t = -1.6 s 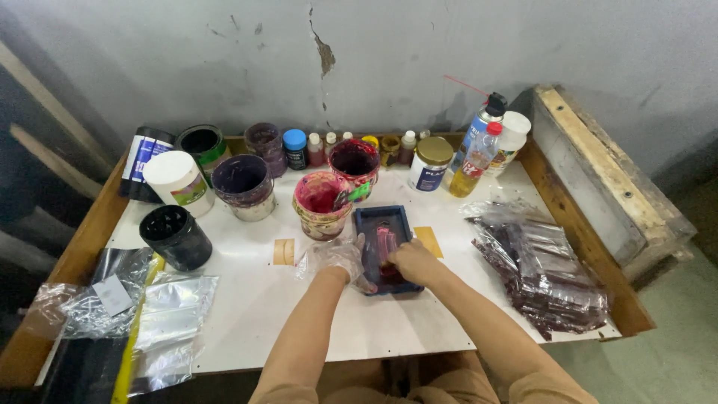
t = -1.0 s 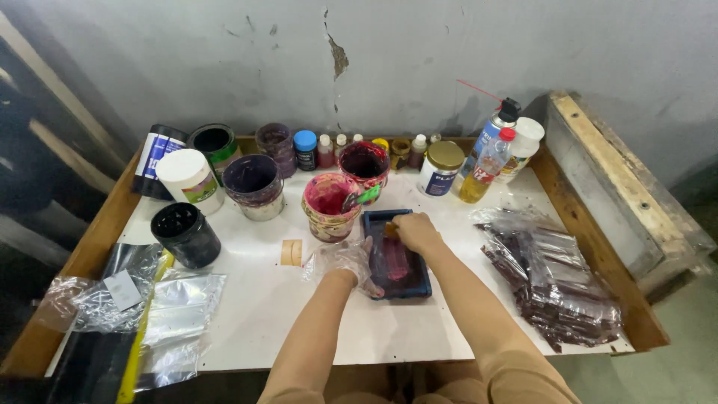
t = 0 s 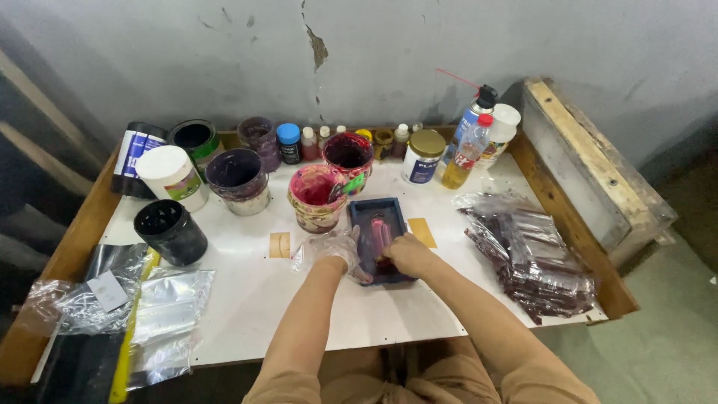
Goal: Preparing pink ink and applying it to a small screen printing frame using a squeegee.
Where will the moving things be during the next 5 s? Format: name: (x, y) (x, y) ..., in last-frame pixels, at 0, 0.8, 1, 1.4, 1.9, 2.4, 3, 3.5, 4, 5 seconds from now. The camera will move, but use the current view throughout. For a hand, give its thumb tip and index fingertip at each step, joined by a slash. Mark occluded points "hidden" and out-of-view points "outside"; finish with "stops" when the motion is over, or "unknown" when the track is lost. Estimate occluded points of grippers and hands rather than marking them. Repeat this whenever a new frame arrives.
small blue screen printing frame: (381, 240) (381, 240) (381, 240) (381, 240) (381, 240) (381, 240) (381, 240) (381, 240) (375, 235) (389, 226)
yellow squeegee: (383, 260) (386, 270) (386, 268) (387, 268) (387, 268) (387, 268) (387, 268) (387, 268) (387, 268) (406, 260)
left hand: (375, 250)/(359, 217) (354, 259)/(341, 234) (320, 243)/(312, 229) (347, 265)/(343, 245) (356, 265)/(348, 244) (352, 271)/(347, 254) (343, 270)/(342, 246) stops
right hand: (391, 257)/(389, 262) (396, 277)/(390, 267) (393, 284)/(392, 262) (381, 293)/(409, 253) (366, 291)/(412, 246) (392, 292)/(419, 253) (410, 275)/(420, 253) (400, 262)/(410, 257) (401, 262)/(408, 260) (416, 256)/(419, 254)

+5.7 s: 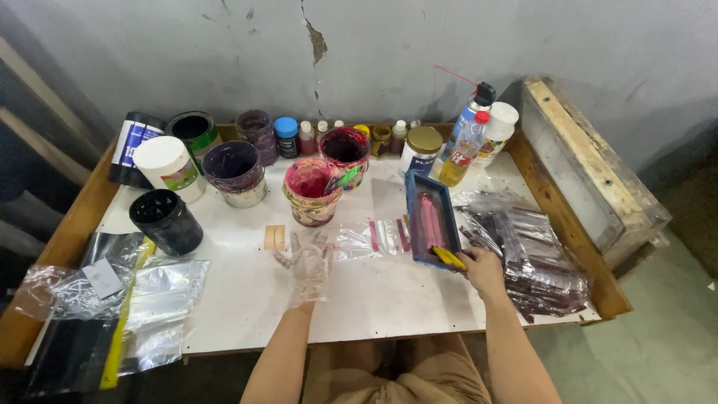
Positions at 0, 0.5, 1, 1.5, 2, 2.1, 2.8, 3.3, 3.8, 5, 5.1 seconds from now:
small blue screen printing frame: (433, 221) (413, 229) (411, 234) (403, 235) (345, 245) stops
yellow squeegee: (448, 258) (428, 265) (427, 269) (418, 269) (358, 278) (354, 279) (354, 274) (353, 275) (354, 276) (349, 271) (350, 265)
pink ink bucket with green spatula: (312, 191) (312, 190) (313, 190) (294, 171) stops
left hand: (339, 244)/(331, 243) (327, 233)/(326, 218) (327, 228)/(326, 218) (331, 222)/(328, 220) (317, 240)/(312, 243) (312, 245)/(309, 245) (322, 238)/(319, 233) (329, 231)/(324, 226) (320, 239)/(321, 236) (325, 284)/(326, 230) (325, 281)/(327, 230)
right hand: (457, 252)/(462, 250) (444, 260)/(448, 256) (442, 262)/(445, 259) (433, 264)/(436, 261) (373, 270)/(377, 268) (368, 272)/(373, 270) (369, 269)/(374, 267) (369, 270)/(374, 267) (367, 270)/(374, 268) (356, 277)/(354, 269) (358, 268)/(356, 263)

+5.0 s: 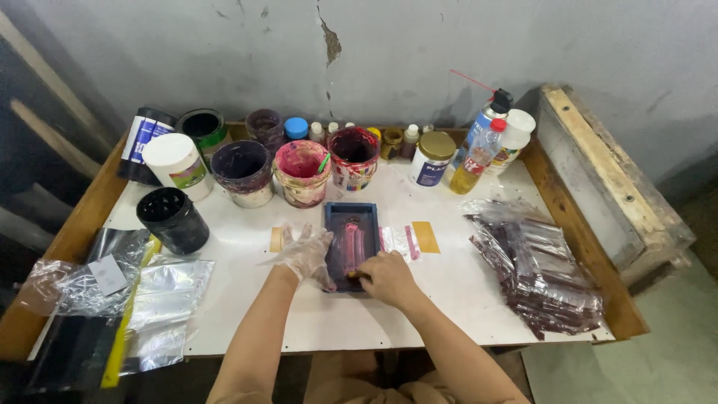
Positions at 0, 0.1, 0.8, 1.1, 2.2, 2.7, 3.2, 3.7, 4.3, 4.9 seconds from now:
yellow squeegee: (353, 274) (355, 268) (358, 217) (356, 218) (352, 250) (358, 265) (351, 229) (350, 262) (358, 223) (349, 241)
left hand: (329, 287)/(332, 232) (329, 284)/(333, 232) (328, 270)/(338, 228) (335, 283)/(335, 229) (329, 272)/(338, 231) (327, 273)/(337, 230) (332, 285)/(332, 230) (329, 281)/(334, 229) (334, 279)/(337, 229) (329, 273)/(338, 231)
right hand: (361, 281)/(359, 272) (362, 272)/(361, 266) (369, 217)/(367, 214) (364, 220)/(362, 217) (361, 250)/(360, 255) (367, 265)/(364, 266) (359, 225)/(360, 233) (360, 261)/(360, 265) (369, 223)/(364, 223) (360, 240)/(358, 245)

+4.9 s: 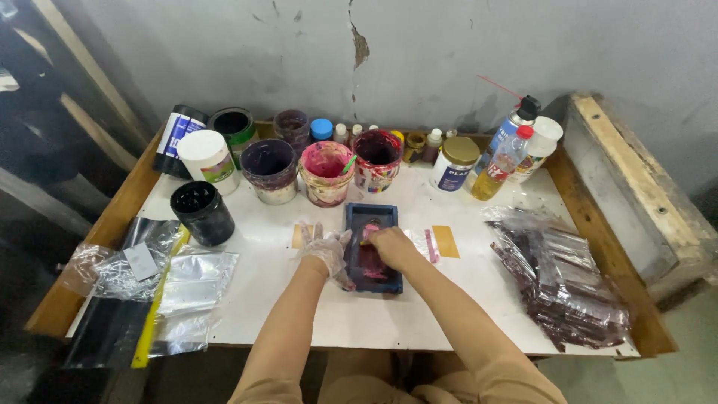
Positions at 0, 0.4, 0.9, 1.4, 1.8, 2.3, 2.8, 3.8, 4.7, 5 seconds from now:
yellow squeegee: (366, 241) (367, 266) (375, 233) (365, 232) (367, 260) (369, 271) (373, 280) (379, 278) stops
left hand: (346, 271)/(356, 230) (349, 273)/(356, 229) (350, 268)/(359, 229) (350, 275)/(356, 228) (350, 274)/(356, 228) (351, 278)/(358, 229) (350, 275)/(351, 228) (318, 248)/(317, 227) (323, 261)/(330, 248) (327, 260)/(331, 247)
right hand: (377, 241)/(374, 246) (376, 267)/(376, 272) (386, 235)/(380, 230) (375, 231)/(372, 236) (376, 258)/(373, 263) (378, 270)/(376, 273) (385, 287)/(377, 277) (397, 286)/(400, 275) (390, 272)/(400, 268) (394, 272)/(400, 268)

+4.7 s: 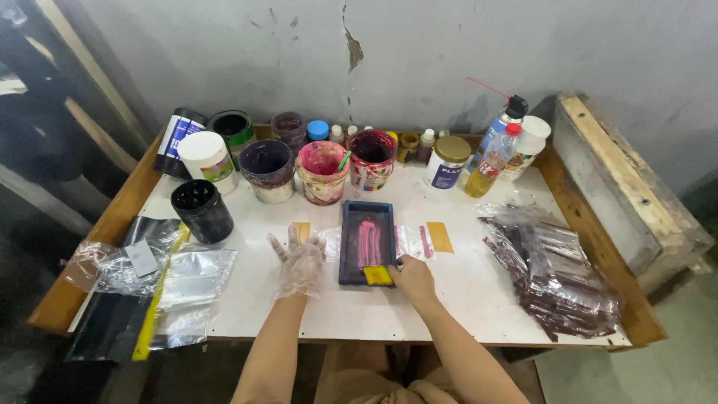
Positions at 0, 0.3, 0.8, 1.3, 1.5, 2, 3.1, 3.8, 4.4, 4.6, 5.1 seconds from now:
small blue screen printing frame: (368, 244) (370, 240) (380, 233) (424, 224) (417, 226) (339, 244) (328, 242) stops
yellow squeegee: (377, 275) (379, 273) (393, 265) (433, 259) (429, 262) (354, 275) (340, 273) (339, 274) (338, 256) (341, 227) (336, 218)
left hand: (319, 256)/(326, 244) (323, 255)/(327, 243) (322, 255)/(324, 243) (318, 254)/(317, 242) (311, 252)/(312, 241) (309, 247)/(307, 245) (319, 253)/(308, 242) (303, 246)/(297, 231) (312, 274)/(306, 227) (308, 277)/(307, 227) (305, 256)/(310, 225)
right hand: (386, 267)/(395, 264) (389, 267)/(395, 264) (400, 261)/(402, 258) (442, 255)/(446, 254) (442, 256)/(446, 254) (366, 268)/(372, 263) (350, 269)/(359, 264) (338, 293)/(340, 269) (348, 254)/(345, 248) (350, 229)/(348, 223) (345, 221)/(343, 218)

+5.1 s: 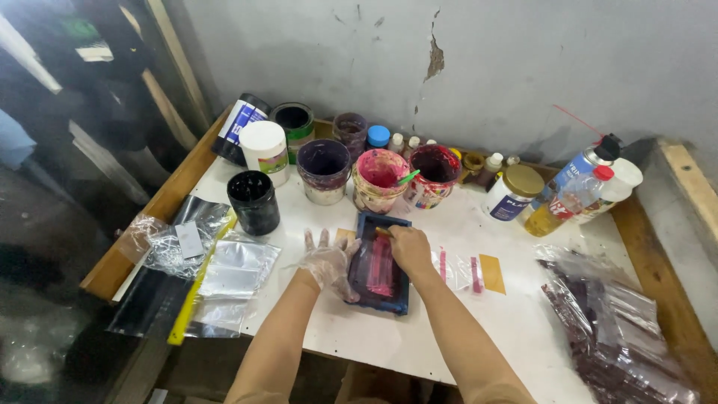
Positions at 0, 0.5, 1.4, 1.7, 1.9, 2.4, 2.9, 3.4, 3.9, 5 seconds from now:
yellow squeegee: (383, 231) (374, 256) (387, 251) (382, 236) (381, 244) (380, 272) (378, 287) (390, 242) (381, 247) (383, 237)
left hand: (355, 273)/(363, 240) (352, 300)/(360, 242) (376, 270)/(371, 246) (376, 263)/(366, 244) (377, 262)/(366, 245) (364, 280)/(368, 246) (358, 283)/(372, 247) (379, 264)/(369, 246) (389, 254)/(360, 241) (379, 257)/(372, 244)
right hand: (392, 237)/(390, 233) (386, 261)/(384, 264) (397, 253)/(393, 246) (393, 239)/(389, 234) (391, 247)/(386, 244) (393, 276)/(387, 273) (392, 290)/(388, 288) (401, 247)/(397, 239) (394, 248)/(388, 249) (395, 241)/(389, 237)

